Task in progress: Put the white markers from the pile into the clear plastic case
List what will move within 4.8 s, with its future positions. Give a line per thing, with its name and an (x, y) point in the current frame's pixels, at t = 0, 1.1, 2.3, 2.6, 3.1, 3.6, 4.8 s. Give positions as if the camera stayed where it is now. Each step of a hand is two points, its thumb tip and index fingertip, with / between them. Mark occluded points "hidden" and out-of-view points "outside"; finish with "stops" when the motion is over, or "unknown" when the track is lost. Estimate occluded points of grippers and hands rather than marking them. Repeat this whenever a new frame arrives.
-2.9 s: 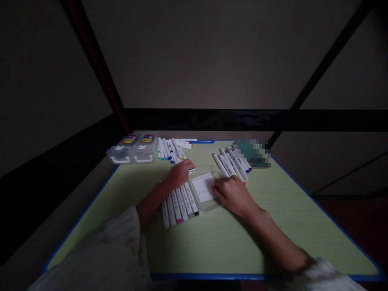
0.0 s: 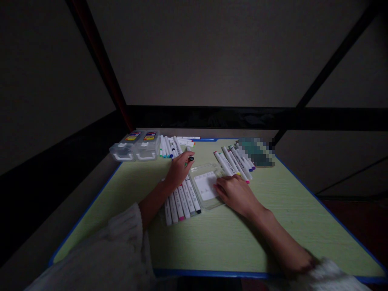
white marker with black ends: (189, 160) (205, 156) (220, 162) (214, 176) (209, 182) (205, 183) (202, 184)
left hand: (193, 161)/(195, 155) (204, 185)/(213, 178) (212, 199)/(223, 196) (193, 168)/(199, 162) (192, 157)/(193, 151) (198, 162)/(197, 153) (193, 164)/(192, 162)
right hand: (217, 185)/(220, 192) (216, 177)/(215, 182) (215, 173)/(211, 175) (213, 176)/(206, 176) (208, 182)/(201, 184) (207, 185)/(199, 185) (201, 195)/(200, 188)

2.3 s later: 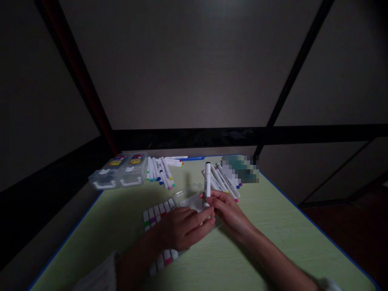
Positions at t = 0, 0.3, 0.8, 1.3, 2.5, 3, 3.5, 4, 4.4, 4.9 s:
white marker with black ends: (207, 185) (203, 200) (198, 208) (195, 209) (192, 210) (192, 213) (191, 214) stops
left hand: (202, 228)/(213, 223) (182, 193)/(187, 186) (180, 181)/(181, 174) (186, 186)/(185, 176) (182, 188)/(181, 185) (182, 191)/(179, 187) (181, 193)/(177, 186) (178, 191)/(174, 183) (175, 193)/(174, 187) (179, 193)/(176, 195)
right hand: (203, 198)/(200, 200) (201, 202)/(195, 201) (197, 209)/(190, 211) (196, 213)/(189, 212) (191, 224)/(190, 215) (190, 227)/(189, 216) (190, 226)/(188, 219) (190, 227)/(188, 217) (190, 225)/(188, 215) (191, 225)/(190, 207)

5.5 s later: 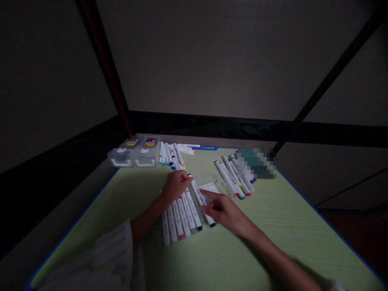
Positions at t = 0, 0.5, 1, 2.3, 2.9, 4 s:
white marker with black ends: (201, 200) (201, 200) (201, 201) (201, 200) (203, 196) (227, 174)
right hand: (202, 208)/(199, 191) (202, 209)/(198, 191) (201, 209)/(199, 194) (204, 212)/(197, 197) (210, 208)/(203, 192) (233, 183)/(233, 176)

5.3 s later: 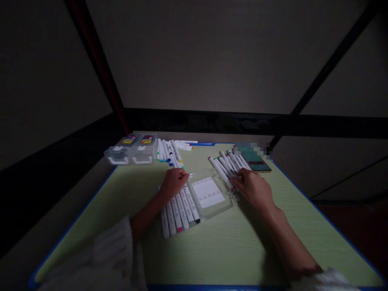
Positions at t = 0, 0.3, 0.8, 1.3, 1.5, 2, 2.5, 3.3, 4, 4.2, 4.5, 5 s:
left hand: (188, 175)/(185, 182) (189, 174)/(187, 181) (190, 174)/(188, 181) (190, 174)/(188, 181) (190, 174)/(188, 182) (190, 175)/(189, 181) (190, 177)/(194, 179) (189, 175)/(192, 178) (169, 163)/(171, 165) (167, 162)/(170, 164) (169, 163)/(171, 163) (180, 170)/(182, 157)
right hand: (235, 178)/(238, 179) (237, 176)/(238, 176) (236, 173)/(237, 167) (238, 175)/(237, 167) (241, 175)/(237, 167) (241, 175)/(235, 165) (242, 176)/(235, 165) (237, 172)/(234, 168) (227, 178)/(223, 175) (224, 181)/(220, 177) (223, 183)/(217, 179) (221, 184)/(216, 180)

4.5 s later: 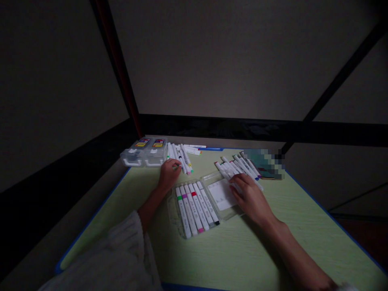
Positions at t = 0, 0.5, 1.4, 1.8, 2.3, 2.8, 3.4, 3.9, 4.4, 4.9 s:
white marker with light green ends: (187, 158) (187, 158) (196, 162) (196, 162) (196, 162) (195, 161) (196, 164) (197, 165) (191, 165) (191, 166)
left hand: (179, 166)/(182, 166) (190, 173)/(191, 161) (189, 174)/(194, 170) (185, 175)/(189, 171) (196, 171)/(197, 163) (202, 176)/(204, 169) (202, 176)/(204, 174) (201, 174)/(202, 175) (200, 174)/(204, 170) (200, 175)/(202, 174)

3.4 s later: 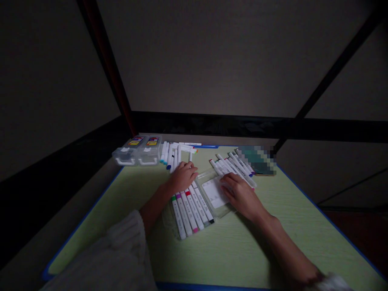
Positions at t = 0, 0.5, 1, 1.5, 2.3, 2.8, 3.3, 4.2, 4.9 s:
white marker with light green ends: (191, 162) (192, 163) (186, 163) (186, 164) (186, 163) (186, 165) (190, 165) (194, 159) (209, 166)
left hand: (197, 174)/(199, 172) (196, 172)/(197, 173) (195, 172)/(199, 168) (195, 173)/(198, 172) (193, 171)/(193, 176) (193, 172)/(193, 175) (191, 171)/(192, 175) (191, 163)/(192, 157) (201, 174)/(205, 168)
right hand: (225, 187)/(219, 184) (225, 187)/(219, 184) (224, 188)/(219, 185) (224, 188)/(219, 185) (224, 188)/(219, 185) (224, 188)/(219, 185) (224, 188)/(219, 186) (224, 188)/(219, 185) (217, 183)/(215, 185)

